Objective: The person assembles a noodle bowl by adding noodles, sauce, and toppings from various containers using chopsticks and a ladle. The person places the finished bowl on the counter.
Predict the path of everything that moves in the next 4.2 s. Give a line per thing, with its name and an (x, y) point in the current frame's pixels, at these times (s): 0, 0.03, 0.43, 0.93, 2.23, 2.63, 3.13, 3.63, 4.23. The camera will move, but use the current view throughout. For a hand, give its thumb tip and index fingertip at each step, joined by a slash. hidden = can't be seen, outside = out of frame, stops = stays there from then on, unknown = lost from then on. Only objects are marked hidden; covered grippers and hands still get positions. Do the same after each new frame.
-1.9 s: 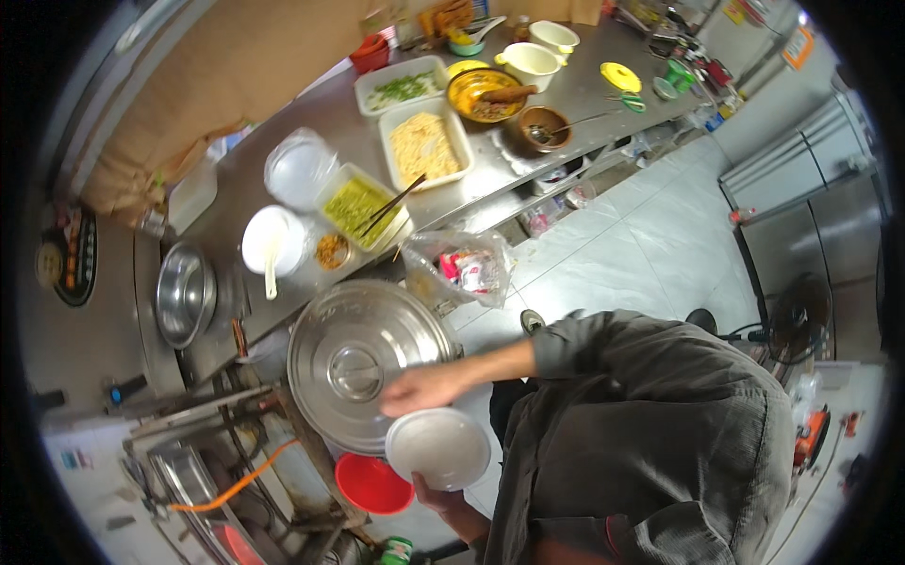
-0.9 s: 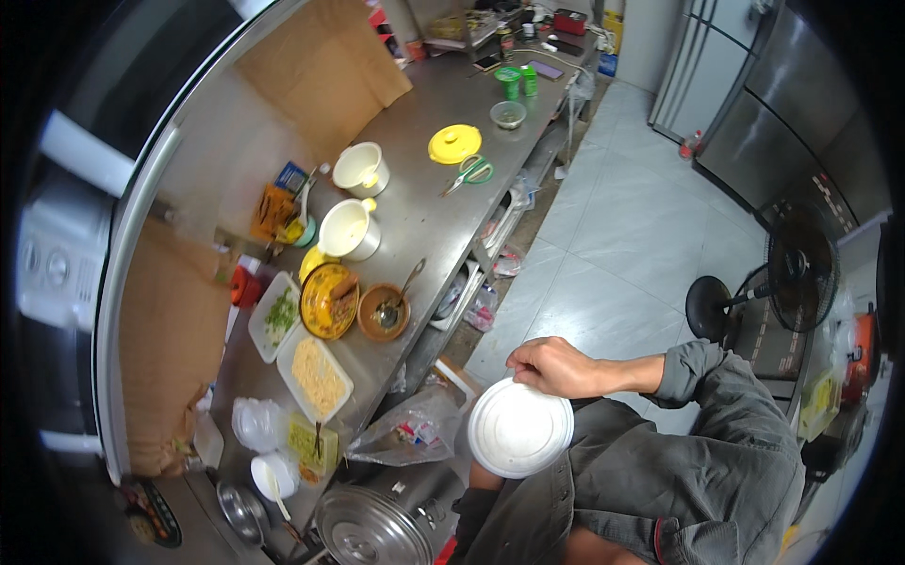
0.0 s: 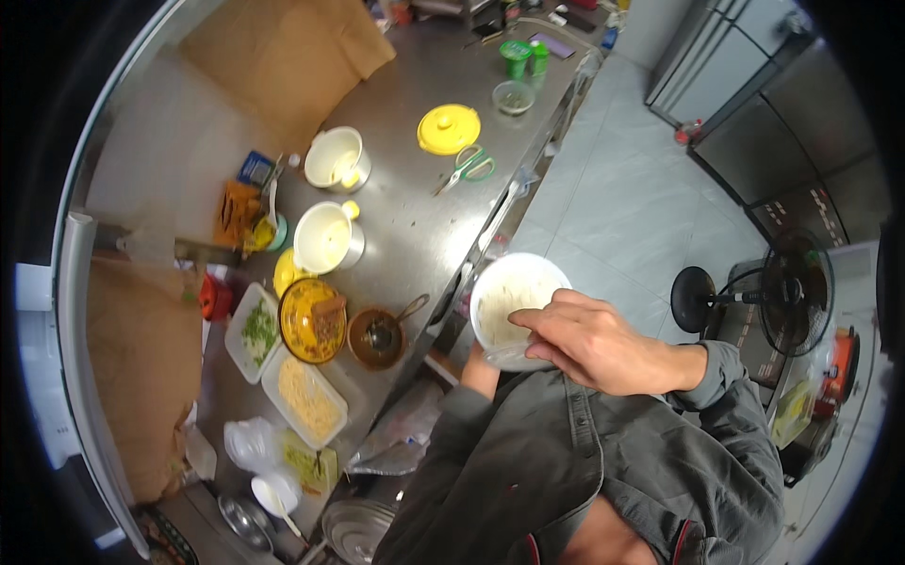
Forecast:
white plastic takeaway bowl of rice: (488, 342) (487, 338) (470, 288) (473, 270) (763, 434) (778, 442) (792, 443) (786, 471) (754, 446)
clear round plastic lid: (520, 332) (517, 322) (486, 165) (416, 197) stops
fried egg: hidden hidden hidden hidden (745, 517) (741, 513) (743, 515) (790, 480) (739, 409)
right hand: (540, 355)/(523, 321) (541, 359)/(520, 324) (505, 153)/(500, 142) (499, 202)/(492, 189) (733, 523)/(731, 522) (735, 517)/(735, 518) (735, 518)/(731, 522) (781, 489)/(786, 484) (767, 417)/(750, 416)

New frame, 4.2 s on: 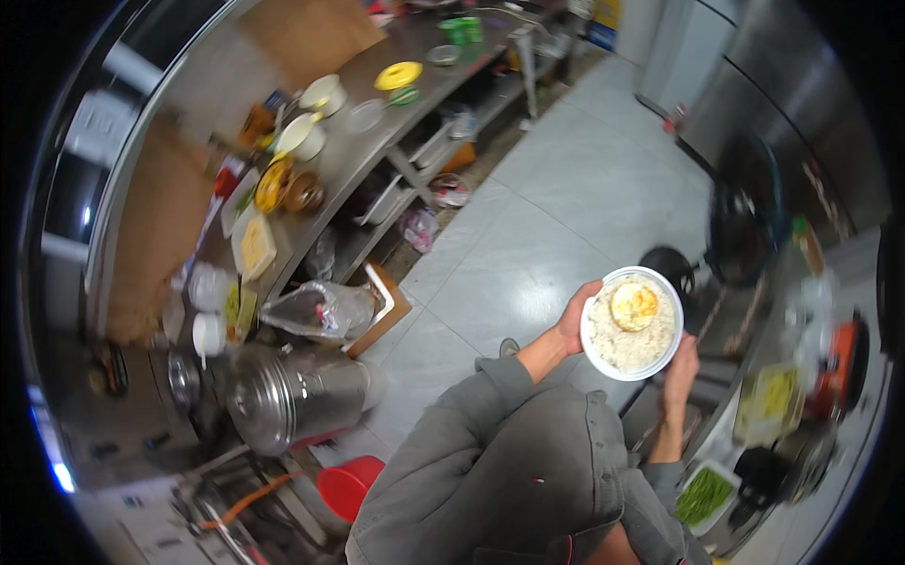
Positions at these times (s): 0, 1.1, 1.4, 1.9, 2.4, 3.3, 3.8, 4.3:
white plastic takeaway bowl of rice: (632, 323) (344, 152) stops
fried egg: (635, 305) (334, 151) stops
brown wooden mortar bowl: (303, 194) (305, 196) (309, 198) (314, 200) (319, 201) (231, 238) (253, 198) (255, 161)
metal spoon: hidden (326, 186) (332, 188) (333, 192) (320, 168) (280, 194) stops
wooden pestle: (285, 175) (285, 175) (285, 175) (285, 175) (285, 175) (279, 177) (232, 179) (250, 148)
left hand: (598, 280)/(632, 288) (307, 214)/(321, 206) (305, 221)/(317, 221) (307, 214)/(316, 217) (320, 212)/(328, 212) (227, 246)/(236, 244) (243, 208)/(253, 206) (258, 164)/(261, 160)
right hand: (693, 335)/(667, 335) (369, 134)/(376, 151) (378, 124)/(379, 138) (365, 147)/(366, 148) (319, 149)/(325, 161) (295, 176)/(299, 165) (246, 179)/(249, 170) (382, 162)/(393, 152)

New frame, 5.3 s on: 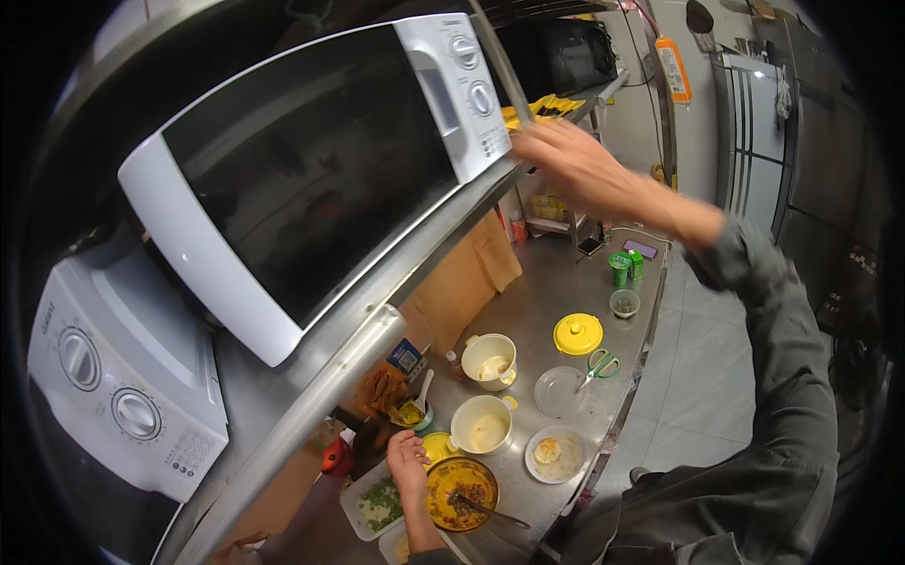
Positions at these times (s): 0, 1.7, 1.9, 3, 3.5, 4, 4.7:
white microwave door with dark window: (304, 184) (354, 178) (316, 169) stops
white microwave door with dark window: (92, 487) (92, 487) (92, 487) (83, 483) hidden hidden (521, 66)
black microwave door: (552, 56) (552, 56) (552, 56) (552, 56) (552, 56) (531, 63) (549, 73)
left hand: (408, 442)/(413, 435) (615, 365)/(530, 306) (226, 493)/(179, 493) unknown
right hand: (547, 174)/(527, 162) (728, 122)/(654, 55) (511, 138)/(512, 63) (461, 129)/(471, 82) (610, 111)/(610, 97) (608, 52)/(605, 53) (558, 39)/(547, 56)

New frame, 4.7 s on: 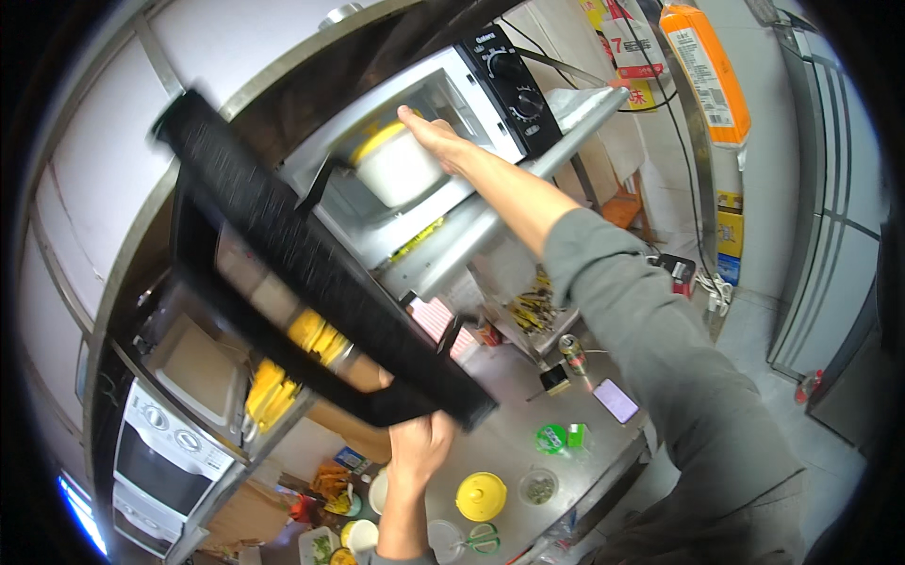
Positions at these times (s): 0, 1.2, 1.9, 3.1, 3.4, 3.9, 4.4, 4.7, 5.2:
black microwave door: (311, 275) (476, 270) hidden hidden hidden hidden hidden hidden hidden
white pot with yellow handles: (399, 167) hidden (594, 458) (438, 554) stops
yellow pot lid: (382, 138) hidden (585, 457) (414, 554) (363, 542) stops
yellow food pouch: hidden hidden hidden outside outside (394, 560) (402, 551) (383, 558) outside
left hand: (440, 397)/(435, 367) (472, 394)/(471, 374) (511, 522)/(521, 508) outside outside (450, 550)/(452, 548) (451, 547)/(451, 546) (432, 555)/(430, 555) outside
right hand: (407, 111)/(426, 133) (428, 130)/(435, 138) (585, 397)/(580, 410) (412, 554)/(405, 548) (361, 542)/(357, 537) (486, 510)/(493, 514) (498, 534)/(498, 530) (461, 546)/(458, 536) outside

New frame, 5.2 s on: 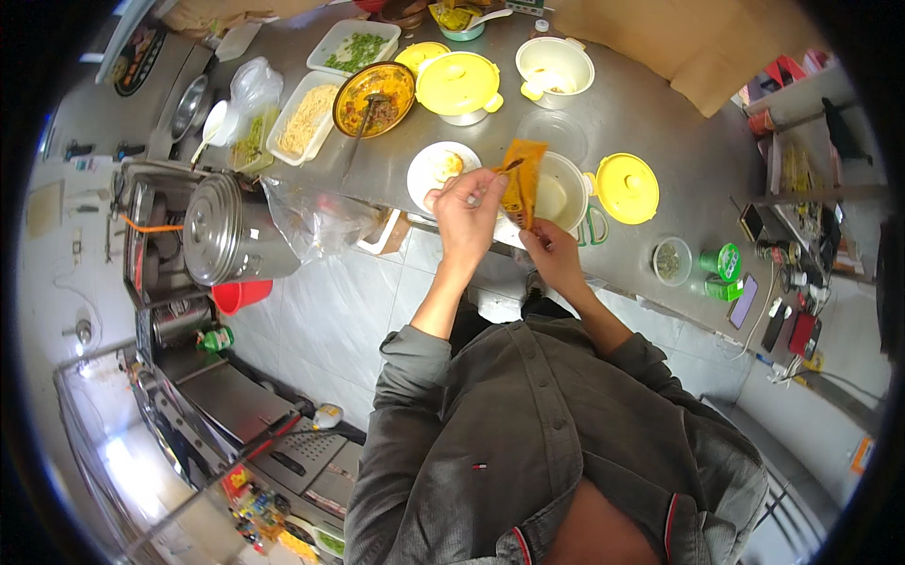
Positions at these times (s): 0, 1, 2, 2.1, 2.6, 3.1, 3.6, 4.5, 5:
yellow food pouch: (520, 181) (417, 191) (421, 199) (422, 200) (431, 211) (452, 193) (468, 181) (422, 220) (311, 242)
left hand: (503, 183)/(495, 182) (431, 218)/(439, 224) (430, 228)/(437, 240) (430, 230)/(437, 241) (442, 241)/(448, 254) (472, 230)/(475, 242) (466, 204)/(470, 214) (409, 256)/(413, 251) (305, 270)/(310, 275)
right hand: (523, 234)/(525, 228) (477, 196)/(487, 213) (485, 202)/(495, 218) (487, 204)/(497, 220) (501, 196)/(511, 206) (500, 155)/(520, 163) (515, 141)/(531, 150) (466, 256)/(472, 256) (333, 248)/(341, 247)

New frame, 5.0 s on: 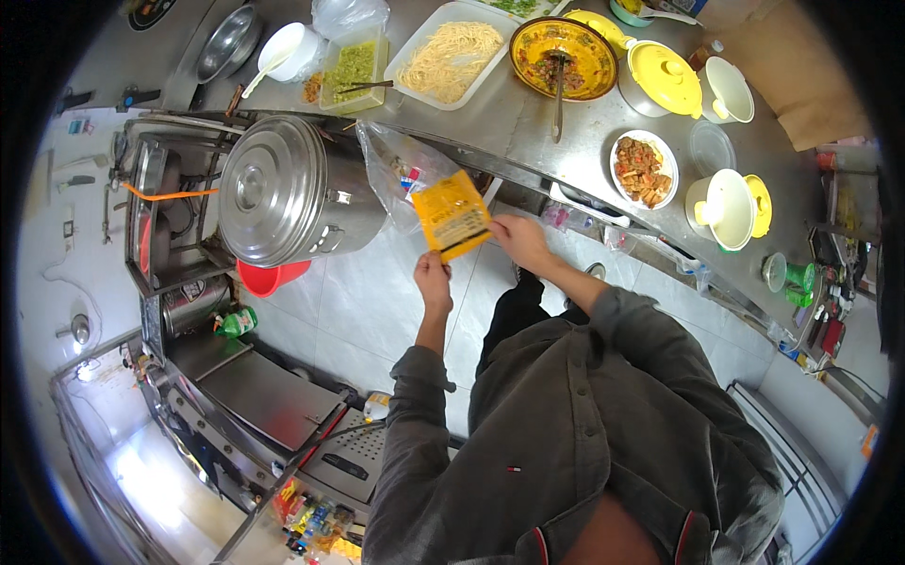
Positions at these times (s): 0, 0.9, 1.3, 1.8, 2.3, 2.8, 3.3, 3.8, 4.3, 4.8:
white plastic takeaway bowl of rice: (643, 169) (643, 169) (642, 170) (593, 225) (410, 234) (337, 208) (357, 165) (367, 148) (337, 181) (315, 209)
fried egg: hidden (647, 153) (644, 153) (582, 196) (401, 200) (338, 183) (359, 142) (376, 122) (343, 157) (318, 188)
metal spoon: (559, 96) (559, 96) (559, 96) (559, 96) (559, 96) (559, 96) (574, 87) (569, 97) (556, 99) (556, 99)
yellow food pouch: (452, 215) (409, 175) stops
left hand: (433, 250)/(441, 256) (508, 180)/(501, 169) (595, 158)/(605, 155) (542, 203)/(571, 192) (384, 230)/(399, 200) (321, 207)/(339, 181) (335, 165)/(360, 138) (338, 153)/(362, 125) unknown
right hand: (493, 225)/(497, 225) (672, 208)/(666, 206) (661, 196)/(655, 201) (639, 228)/(628, 230) (546, 187)/(559, 159) (570, 153)/(590, 115) (588, 116)/(586, 89) (583, 136)/(574, 110) (398, 96)/(405, 94) (378, 63)/(376, 62)

